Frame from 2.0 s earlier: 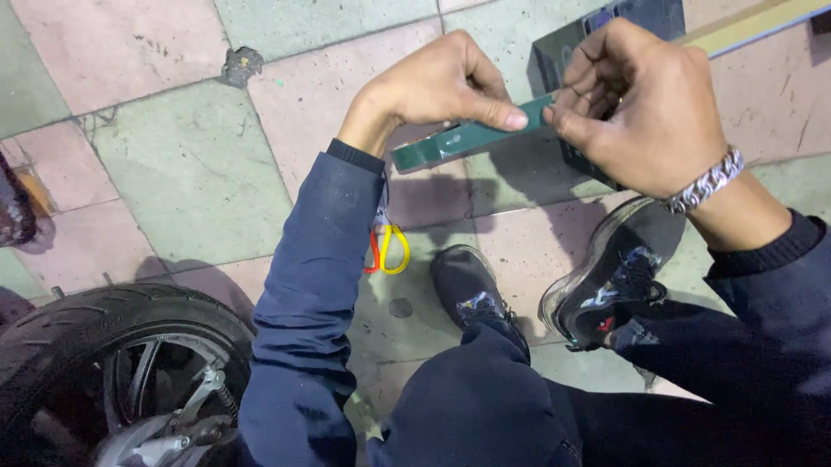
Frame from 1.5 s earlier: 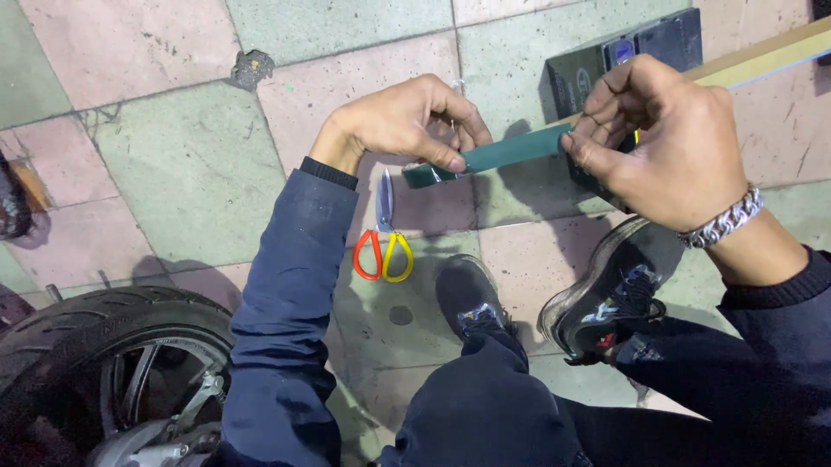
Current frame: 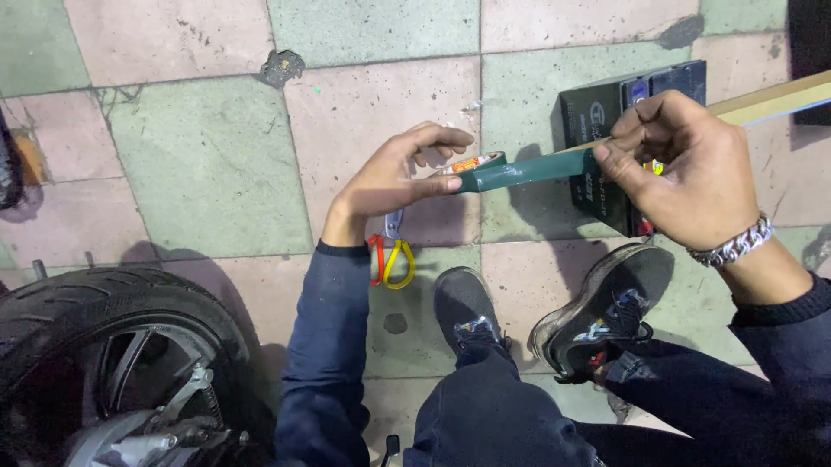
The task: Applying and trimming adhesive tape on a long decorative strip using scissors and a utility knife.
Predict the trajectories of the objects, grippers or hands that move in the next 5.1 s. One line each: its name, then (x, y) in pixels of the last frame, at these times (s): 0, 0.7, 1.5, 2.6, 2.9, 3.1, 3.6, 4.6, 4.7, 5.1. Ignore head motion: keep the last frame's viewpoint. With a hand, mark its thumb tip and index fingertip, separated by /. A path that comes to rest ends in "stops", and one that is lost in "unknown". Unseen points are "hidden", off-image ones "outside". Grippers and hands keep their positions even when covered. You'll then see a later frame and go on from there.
long printed decorative strip: (734, 110) (646, 129) (646, 129) (646, 129) (646, 129) (646, 129) (646, 129) (760, 118) (756, 116) (753, 120)
green tape roll: (473, 167) (460, 173) (460, 173) (419, 189) (419, 190) (401, 197) (343, 190) stops
red and yellow handled scissors: (391, 246) (394, 236) (519, 306) (474, 240) (474, 241) (475, 241) (469, 234) (570, 259) stops
left hand: (458, 191)/(468, 143) (406, 242)/(386, 227) (437, 190)/(416, 154) (438, 184)/(437, 182) (437, 187)/(436, 186) (399, 181)/(404, 182) (411, 196)/(390, 173) (547, 216)/(557, 146) (559, 218)/(560, 149) (550, 237)/(543, 179)
right hand: (608, 151)/(624, 139) (460, 289)/(463, 277) (508, 333)/(511, 291) (468, 251)/(471, 236) (465, 247)/(469, 244) (463, 249)/(470, 241) (479, 273)/(474, 230) (588, 186)/(583, 154) (589, 184)/(583, 152) (589, 193)/(596, 166)

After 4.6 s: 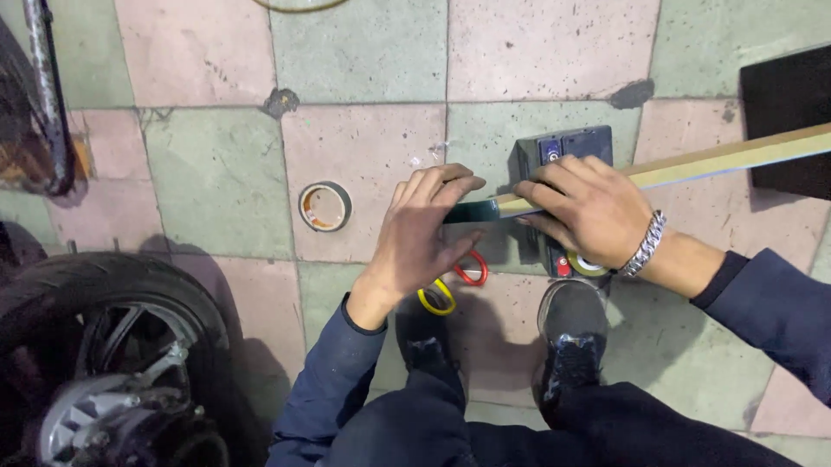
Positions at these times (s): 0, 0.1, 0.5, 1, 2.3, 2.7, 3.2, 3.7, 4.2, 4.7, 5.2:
long printed decorative strip: (669, 170) (666, 168) (667, 171) (685, 164) (683, 172) (676, 168) (672, 163) (691, 163) (707, 160) (687, 170) (685, 169)
red and yellow handled scissors: (451, 279) (451, 279) (451, 279) (451, 279) (451, 279) (451, 279) (463, 257) (499, 280) (645, 340) (632, 273) (625, 264)
left hand: (480, 240)/(482, 181) (488, 242)/(487, 184) (479, 258)/(481, 208) (485, 266)/(498, 213) (475, 242)/(486, 189) (516, 205)/(503, 178) (499, 203)/(497, 181) (508, 205)/(516, 192) (521, 212)/(534, 185) (527, 215)/(518, 180) (525, 216)/(517, 181)
right hand: (523, 218)/(521, 189) (523, 216)/(519, 188) (522, 223)/(533, 201) (549, 177)/(588, 196) (727, 179)/(749, 206) (473, 300)/(467, 278) (447, 271)/(453, 239) (490, 308)/(489, 264) (565, 382)/(548, 334) (549, 319)/(508, 303) (550, 302)/(505, 291)

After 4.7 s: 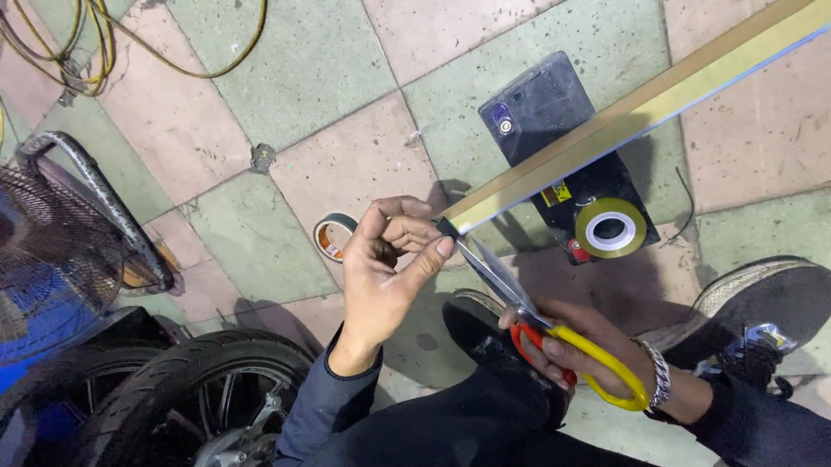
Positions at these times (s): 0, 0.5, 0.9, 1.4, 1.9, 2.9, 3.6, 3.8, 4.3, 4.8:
long printed decorative strip: (643, 110) (641, 109) (638, 112) (631, 114) (637, 112) (623, 118) (626, 114) (638, 105) (635, 105) (627, 107)
red and yellow handled scissors: (539, 324) (549, 293) (536, 295) (525, 310) (523, 305) (521, 344) (519, 284) stops
left hand: (450, 248)/(428, 212) (450, 248)/(424, 216) (445, 249)/(424, 221) (443, 255)/(428, 221) (444, 254)/(431, 208) (421, 230)/(410, 185) (439, 218)/(436, 210) (433, 207)/(430, 197) (383, 125)/(364, 169) (354, 161)/(350, 156)
right hand: (541, 341)/(504, 322) (528, 327)/(490, 314) (517, 326)/(487, 325) (506, 334)/(480, 335) (508, 325)/(479, 324) (508, 364)/(495, 333) (434, 242)/(478, 159) (439, 238)/(477, 180) (462, 234)/(484, 181) (480, 232)/(489, 177)

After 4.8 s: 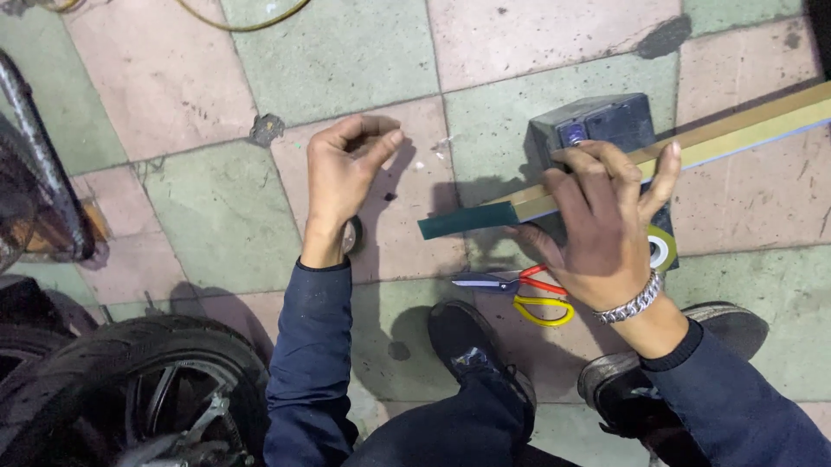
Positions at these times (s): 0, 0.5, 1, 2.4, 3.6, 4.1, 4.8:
long printed decorative strip: (682, 147) (682, 142) (686, 142) (663, 147) (657, 146) (658, 149) (746, 108)
left hand: (402, 141)/(398, 135) (497, 232)/(497, 213) (510, 232)/(491, 220) (516, 227)/(463, 202) (510, 229)/(485, 212) (462, 237)/(450, 222) (411, 199)/(413, 176)
right hand: (514, 232)/(542, 182) (533, 216)/(542, 180) (536, 215)/(543, 180) (517, 217)/(552, 178) (520, 212)/(558, 178) (517, 215)/(558, 176) (621, 197)/(602, 145)

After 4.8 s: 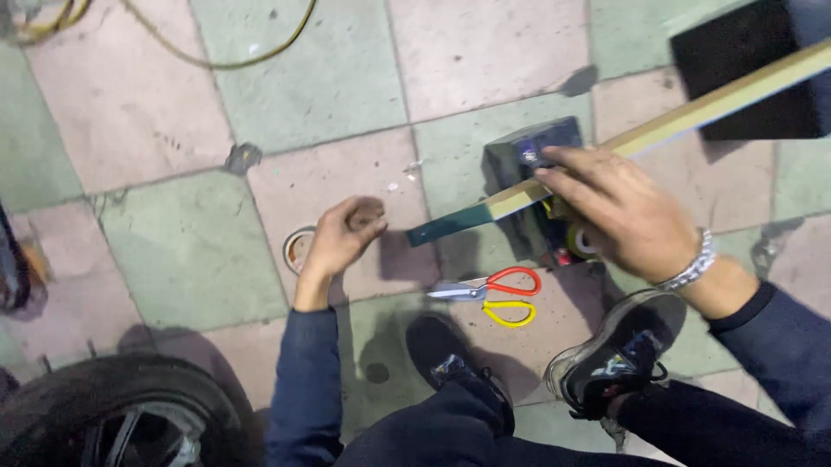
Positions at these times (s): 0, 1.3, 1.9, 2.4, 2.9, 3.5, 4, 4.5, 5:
long printed decorative strip: (643, 137) outside (621, 206) (527, 194) (520, 198) (533, 241) (538, 230) (545, 236) (546, 237)
red and yellow handled scissors: (488, 294) (488, 294) (488, 294) (442, 285) (516, 305) (755, 250) (772, 251) stops
left hand: (380, 228)/(380, 207) (799, 153)/outside (603, 250)/(587, 182) (536, 227)/(518, 194) (553, 222)/(524, 211) (565, 264)/(532, 257) (569, 260)/(533, 252) (570, 262)/(537, 260) (570, 264)/(539, 261)

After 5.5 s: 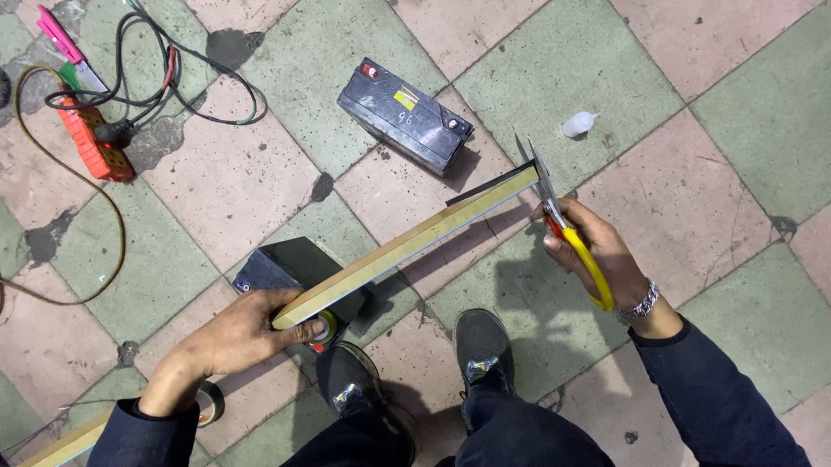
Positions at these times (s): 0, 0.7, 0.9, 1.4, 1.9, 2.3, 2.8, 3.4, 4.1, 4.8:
long printed decorative strip: (283, 319) (282, 318) (279, 318) (279, 319) (278, 321) (274, 322) (241, 295) (287, 292) (287, 311) (319, 302)
red and yellow handled scissors: (560, 221) (558, 223) (557, 222) (555, 222) (553, 225) (557, 217) (477, 142) (447, 127) stops
left hand: (317, 328)/(300, 334) (315, 327)/(299, 334) (314, 329)/(298, 336) (313, 329)/(295, 337) (313, 332)/(294, 338) (310, 332)/(292, 335) (298, 288)/(252, 265) (318, 308)/(284, 289) (322, 318)/(286, 305) (291, 286)/(337, 347)
right hand: (548, 233)/(538, 213) (551, 233)/(538, 219) (551, 233)/(538, 219) (549, 234)/(537, 221) (550, 234)/(537, 227) (543, 231)/(546, 203) (488, 176)/(484, 128) (435, 204)/(426, 130) (522, 156)/(526, 134) (389, 244)/(388, 233)

